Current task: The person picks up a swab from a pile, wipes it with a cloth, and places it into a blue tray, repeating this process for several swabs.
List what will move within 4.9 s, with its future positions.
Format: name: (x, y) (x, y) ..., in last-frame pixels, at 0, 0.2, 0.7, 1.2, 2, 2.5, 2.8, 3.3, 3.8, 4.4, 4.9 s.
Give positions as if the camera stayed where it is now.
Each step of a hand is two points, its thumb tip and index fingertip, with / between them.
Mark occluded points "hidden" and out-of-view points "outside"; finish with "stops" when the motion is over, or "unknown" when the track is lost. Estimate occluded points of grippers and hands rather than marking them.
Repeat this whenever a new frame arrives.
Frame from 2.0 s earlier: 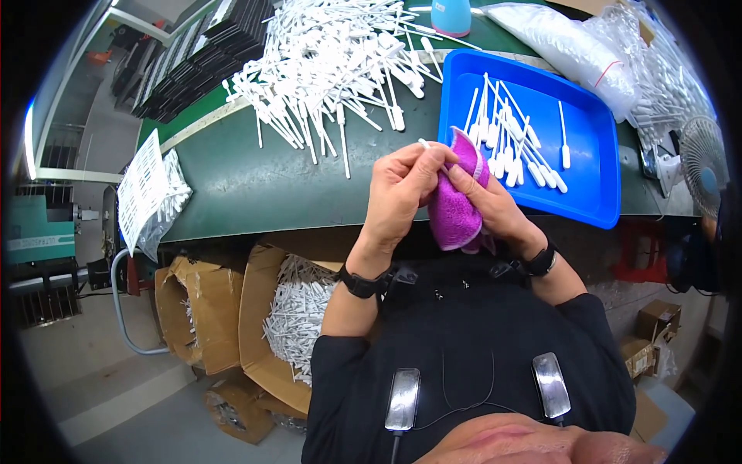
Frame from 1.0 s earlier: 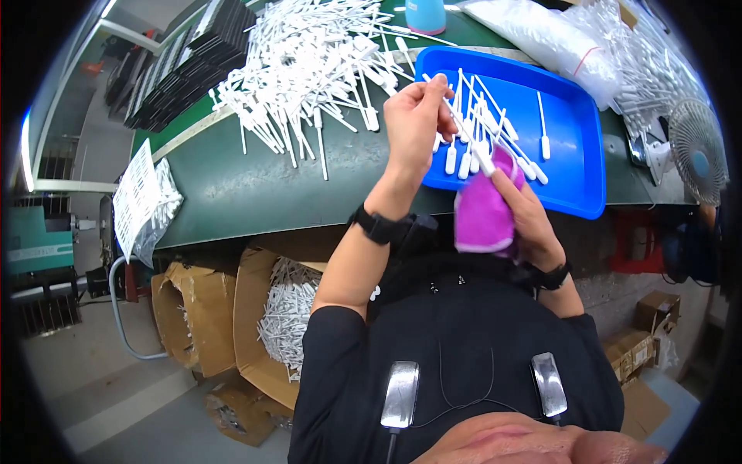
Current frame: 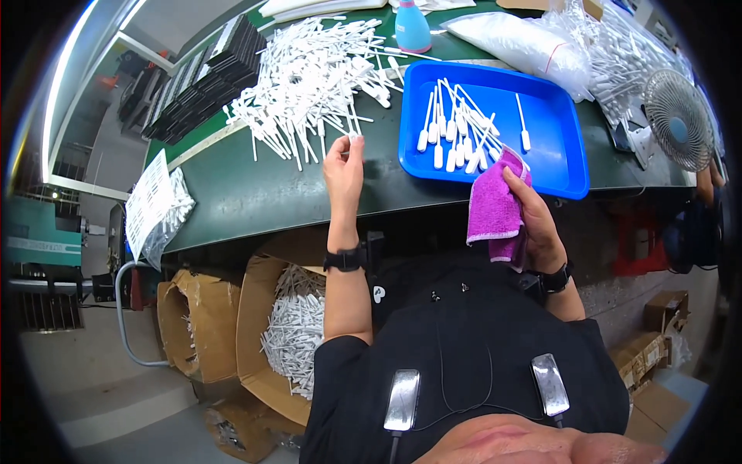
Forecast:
purple cloth: (496, 209) (479, 201) (435, 159) (438, 143) (429, 194) (439, 193) (455, 203) (447, 165) (430, 160) (439, 152) (457, 139)
white swab: (351, 119) (363, 119) (346, 130) (373, 127) (403, 141) (409, 133) (414, 117) hidden hidden hidden hidden
white swab: (322, 142) (322, 142) (322, 142) (322, 142) (322, 142) (322, 142) (322, 142) (337, 129) (355, 114) (383, 119) (391, 131)
left hand: (362, 140)/(358, 137) (355, 150)/(365, 143) (339, 161)/(352, 157) (363, 167)/(380, 165) (399, 148)/(403, 152) (407, 125)/(422, 132) (399, 100)/(411, 115) (325, 128)/(312, 137) (355, 138)/(364, 136) (368, 147)/(387, 144) (432, 188)/(437, 204)
right hand: (507, 170)/(491, 170) (491, 160)/(472, 161) (485, 116)/(444, 120) (491, 103)/(447, 104) (426, 151)/(414, 166) (434, 172)/(426, 172) (460, 182)/(451, 172) (484, 190)/(459, 141) (461, 167)/(441, 130) (479, 123)/(446, 119) (484, 104)/(459, 104)

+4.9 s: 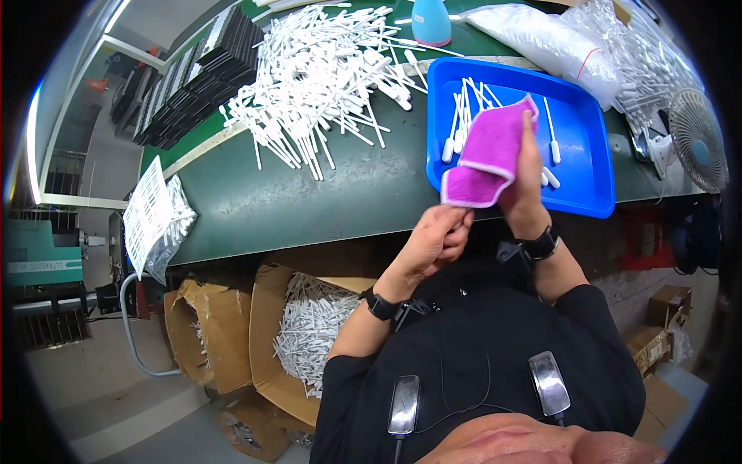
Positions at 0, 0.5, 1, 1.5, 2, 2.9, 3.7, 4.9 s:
purple cloth: (489, 154) (452, 211) (473, 202) (496, 193) (490, 194) (484, 175) (479, 173) (463, 197)
white swab: (419, 147) (428, 163) (452, 142) hidden hidden hidden hidden hidden
white swab: hidden hidden hidden hidden (389, 184) (346, 157) (459, 218) (456, 136)
left hand: (462, 208)/(467, 226) (419, 164)/(424, 174) (436, 108)/(448, 120) (363, 125)/(364, 118) (390, 189)/(393, 181) (351, 185)/(363, 177) (461, 217)/(468, 233) (391, 211)/(402, 215)
right hand: (521, 118)/(492, 115) (453, 170)/(436, 179) (474, 182)/(467, 180) (542, 153)/(506, 143) (530, 147)/(494, 137) (537, 137)/(497, 126) (493, 127)/(468, 121) (464, 149)/(446, 160)

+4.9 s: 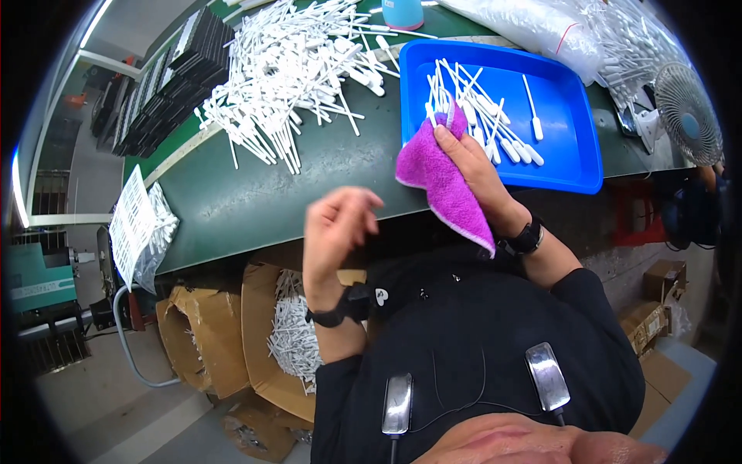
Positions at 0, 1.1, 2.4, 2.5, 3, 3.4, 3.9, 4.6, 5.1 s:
purple cloth: (444, 180) (412, 213) (484, 177) (476, 169) (455, 149) (450, 165) (450, 159) (417, 191) (409, 174)
white swab: (432, 118) (372, 170) hidden hidden hidden hidden hidden hidden hidden
white swab: hidden hidden hidden hidden (292, 159) (260, 168) (249, 131) (383, 141) (366, 144)
white swab: hidden hidden hidden hidden (295, 162) (289, 153) (287, 144) stops
left hand: (370, 200)/(382, 203) (333, 148)/(349, 148) (360, 110)/(348, 119) (295, 131)/(283, 139) (296, 180)/(287, 186) (263, 165)/(264, 159) (253, 133)/(253, 128) (374, 125)/(379, 131) (358, 133)/(364, 138)
right hand: (442, 131)/(424, 144) (408, 191)/(395, 196) (518, 141)/(482, 138) (516, 128)/(477, 124) (500, 114)/(456, 111) (489, 120)/(449, 117) (492, 116)/(450, 112) (404, 168)/(386, 166) (426, 160)/(399, 160)

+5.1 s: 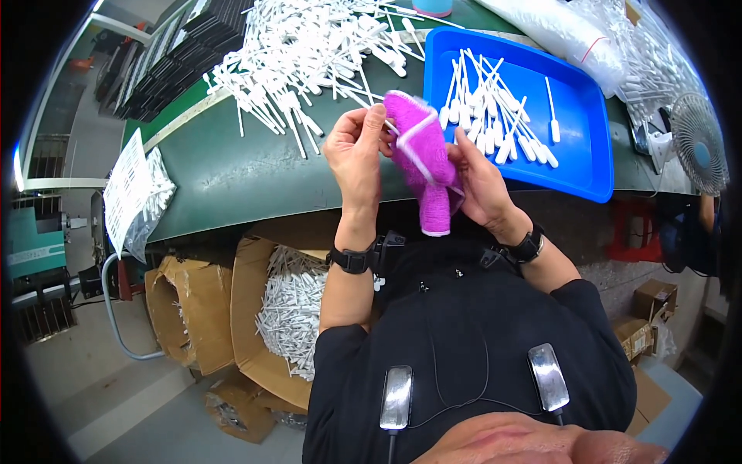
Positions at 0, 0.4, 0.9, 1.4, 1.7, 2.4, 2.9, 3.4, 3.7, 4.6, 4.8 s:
purple cloth: (424, 157) (435, 192) (441, 192) (437, 195) (440, 195) (464, 157) (549, 140) (581, 143) (542, 140) (482, 139) (459, 140)
white swab: (384, 122) (401, 130) (398, 129) (394, 132) (394, 134) (466, 155) (520, 148) hidden hidden hidden hidden
white swab: (298, 113) (298, 113) (298, 113) (298, 113) (298, 113) (298, 113) (298, 113) (288, 105) (295, 114) (341, 115) (400, 107)
left hand: (377, 108)/(382, 115) (397, 116)/(402, 121) (393, 118)/(400, 123) (391, 122)/(399, 126) (387, 122)/(398, 126) (454, 152)/(462, 157) (495, 146)/(505, 166) (312, 113)/(300, 130) (308, 124)/(296, 141) (341, 144)/(361, 147) (398, 149)/(414, 155)
right hand: (444, 145)/(415, 141) (440, 158)/(420, 151) (439, 163)/(420, 152) (445, 163)/(419, 153) (438, 176)/(418, 158) (475, 140)/(459, 125) (568, 127)/(542, 117) (593, 128)/(584, 122) (554, 122)/(540, 109) (504, 112)/(477, 100) (491, 113)/(462, 105)

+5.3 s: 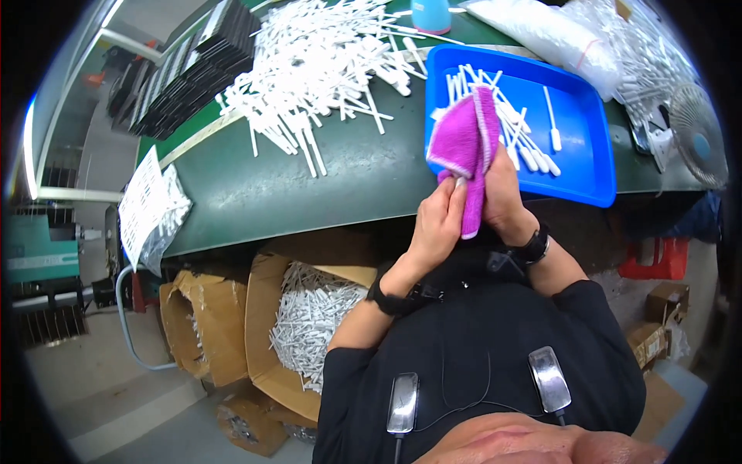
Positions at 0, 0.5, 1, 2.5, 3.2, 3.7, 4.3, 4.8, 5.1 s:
purple cloth: (466, 148) (475, 173) (480, 160) (505, 180) (486, 178) (480, 176) (485, 142) (513, 141) (500, 139)
white swab: (460, 180) (451, 156) hidden hidden hidden hidden hidden hidden hidden
white swab: hidden hidden hidden (306, 117) (381, 147) (379, 148) (459, 156) (408, 138) (408, 133)
left hand: (466, 187)/(466, 189) (467, 151)/(459, 141) (478, 139)/(464, 139) (317, 123)/(305, 133) (350, 135)/(363, 127) (335, 143)/(360, 141) (443, 182)/(450, 172) (401, 171)/(409, 159) (403, 165)/(412, 154)
right hand: (480, 134)/(458, 131) (478, 154)/(454, 151) (484, 139)/(459, 135) (516, 144)/(491, 157) (493, 145)/(465, 151) (487, 146)/(461, 151) (494, 114)/(475, 108) (529, 116)/(503, 109) (524, 118)/(495, 106)

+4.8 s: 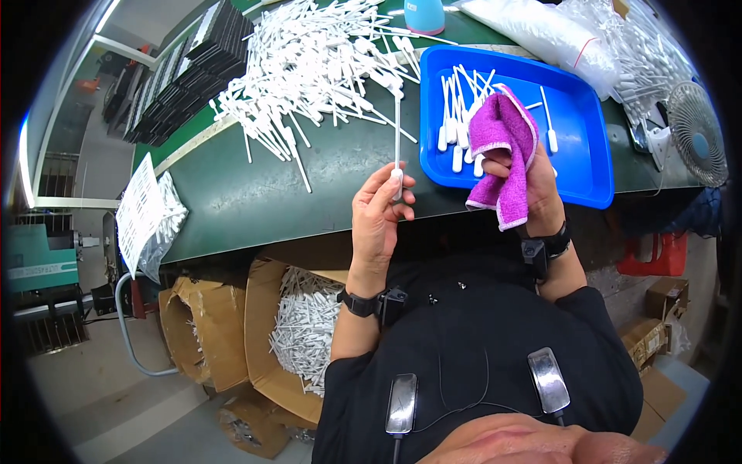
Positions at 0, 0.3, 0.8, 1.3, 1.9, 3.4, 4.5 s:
purple cloth: (504, 145) (491, 142) (469, 169) (474, 202) (501, 195) (469, 187) (396, 149)
white swab: (398, 145) (397, 140) (418, 142) (441, 145) (449, 123) hidden hidden
white swab: (297, 159) (297, 159) (297, 159) (297, 159) (297, 159) (274, 170) (397, 205)
left hand: (392, 179)/(400, 166) (393, 173)/(402, 161) (466, 189)/(477, 194) (431, 130)/(436, 144) (417, 92)/(435, 102) (296, 174)/(285, 163) (389, 216)/(403, 236)
right hand: (520, 118)/(493, 112) (515, 120)/(486, 109) (482, 143)/(459, 147) (467, 176)/(446, 180) (514, 172)/(499, 187) (472, 147)/(464, 174) (408, 117)/(394, 130)

